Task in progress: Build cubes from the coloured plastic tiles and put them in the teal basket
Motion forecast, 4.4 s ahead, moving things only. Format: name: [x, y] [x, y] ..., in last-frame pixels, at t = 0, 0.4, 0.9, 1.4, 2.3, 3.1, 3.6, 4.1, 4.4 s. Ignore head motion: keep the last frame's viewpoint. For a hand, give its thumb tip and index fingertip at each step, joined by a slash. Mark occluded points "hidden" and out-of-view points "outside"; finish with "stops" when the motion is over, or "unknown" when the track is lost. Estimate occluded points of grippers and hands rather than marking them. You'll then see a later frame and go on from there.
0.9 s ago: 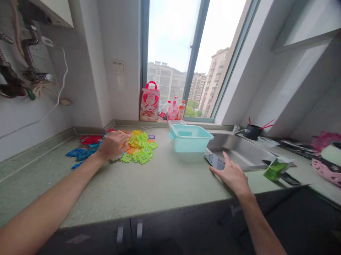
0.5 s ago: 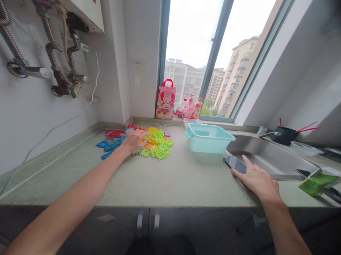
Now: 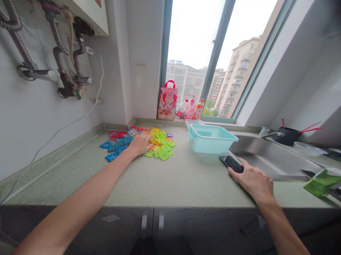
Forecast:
black smartphone: [233, 164] [239, 170] stops
bunch of green plastic tiles: [161, 147] [161, 147] [169, 149] [166, 151] [163, 152] [161, 153] [165, 154] [166, 153] [170, 155]
left hand: [152, 144]/[153, 138] [150, 142]/[150, 139] [166, 153]/[167, 154] [160, 145]/[161, 145] [154, 147]/[159, 144] [152, 145]/[158, 140] [145, 143]/[153, 144] [147, 142]/[151, 144] [142, 142]/[147, 144]
right hand: [230, 167]/[238, 160] [181, 150]/[175, 143] [176, 150]/[177, 150] [174, 152]/[171, 147] [166, 160]/[163, 153] [162, 163]/[159, 148] [159, 161]/[155, 157] [152, 164]/[150, 155] [161, 159]/[159, 155]

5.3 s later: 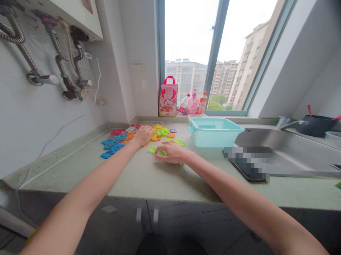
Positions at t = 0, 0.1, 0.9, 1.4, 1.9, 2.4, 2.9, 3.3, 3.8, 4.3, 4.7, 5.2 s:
bunch of green plastic tiles: [165, 149] [165, 149] [170, 151] [170, 151] [166, 150] [165, 155] [162, 156] [166, 157] [166, 157] [167, 156] stops
left hand: [151, 134]/[157, 132] [150, 133]/[155, 133] [163, 132]/[167, 130] [154, 135]/[158, 136] [157, 137]/[160, 133] [156, 137]/[162, 137] [155, 140]/[158, 139] [152, 137]/[156, 136] [148, 154]/[152, 148] [140, 163]/[149, 154] [149, 150]/[148, 146] [153, 151]/[152, 146]
right hand: [155, 157]/[156, 154] [155, 155]/[155, 151] [168, 139]/[171, 139] [174, 138]/[173, 138] [162, 142]/[161, 134] [164, 144]/[161, 141] [155, 152]/[153, 151] [179, 140]/[172, 135] [179, 144]/[170, 140] [178, 151]/[171, 147] [174, 145]/[174, 139] [175, 147]/[174, 144]

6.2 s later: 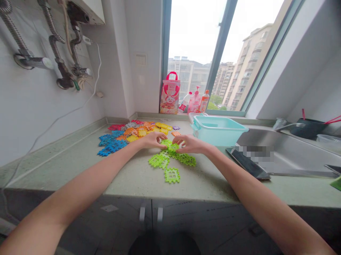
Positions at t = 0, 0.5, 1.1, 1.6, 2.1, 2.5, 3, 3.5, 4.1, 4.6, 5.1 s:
bunch of green plastic tiles: [170, 149] [169, 149] [165, 145] [166, 144] stops
left hand: [167, 149]/[167, 140] [165, 146]/[165, 139] [159, 149]/[161, 141] [159, 148]/[160, 142] [160, 148]/[163, 141] [172, 137]/[175, 122] [161, 126]/[189, 124] [152, 166]/[161, 152] [155, 165]/[159, 155] [158, 169]/[164, 159] [150, 168]/[160, 150]
right hand: [178, 151]/[173, 146] [182, 149]/[177, 141] [169, 146]/[165, 139] [187, 144]/[183, 137] [171, 140]/[167, 135] [163, 150]/[166, 118] [171, 139]/[155, 139] [192, 171]/[191, 141] [190, 161]/[188, 153] [192, 163]/[192, 158] [176, 156]/[177, 153]

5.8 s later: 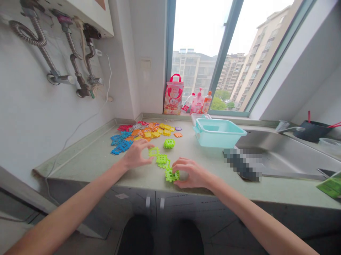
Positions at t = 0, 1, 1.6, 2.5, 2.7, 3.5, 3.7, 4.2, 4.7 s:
left hand: [152, 157]/[154, 149] [161, 169]/[166, 153] [165, 136]/[165, 129] [169, 147]/[168, 141] [168, 146]/[168, 143] [167, 150]/[166, 143] [166, 146]/[164, 140] [166, 147]/[163, 145] [166, 149]/[163, 147]
right hand: [176, 182]/[173, 175] [173, 138]/[172, 135] [176, 140]/[176, 131] [174, 146]/[173, 142] [174, 146]/[173, 144] [174, 147]/[174, 143] [175, 146]/[176, 145] [175, 145]/[175, 146] [174, 148]/[176, 149]

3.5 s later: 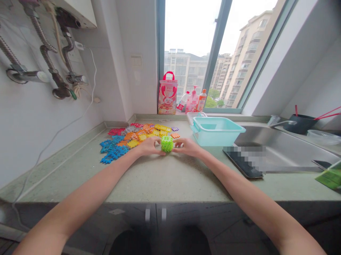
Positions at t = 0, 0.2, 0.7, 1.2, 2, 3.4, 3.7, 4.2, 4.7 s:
left hand: [165, 153]/[163, 145] [163, 149]/[161, 142] [163, 151]/[160, 149] [164, 153]/[161, 151] [165, 150]/[159, 148] [164, 147]/[160, 149] [164, 144]/[159, 148] [164, 152]/[157, 150] [164, 152]/[160, 152]
right hand: [173, 150]/[172, 145] [174, 148]/[174, 147] [174, 148]/[173, 148] [173, 151]/[174, 152] [171, 147]/[176, 147] [173, 145]/[176, 147] [173, 145]/[176, 146] [173, 151]/[178, 151] [172, 152]/[174, 151]

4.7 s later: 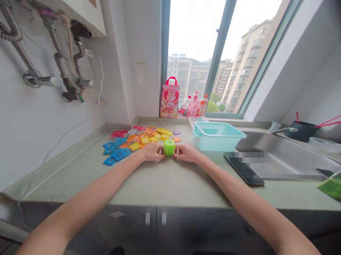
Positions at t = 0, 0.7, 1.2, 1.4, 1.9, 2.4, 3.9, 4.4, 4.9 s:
left hand: [165, 155]/[162, 155] [164, 156]/[157, 153] [163, 158]/[156, 155] [163, 158]/[156, 155] [164, 158]/[157, 155] [164, 158]/[155, 154] stops
right hand: [173, 155]/[176, 154] [175, 152]/[174, 140] [167, 154]/[162, 141] [168, 156]/[161, 142] [169, 157]/[158, 140] [169, 156]/[158, 140] [202, 138]/[200, 136] [198, 133]/[200, 130] unknown

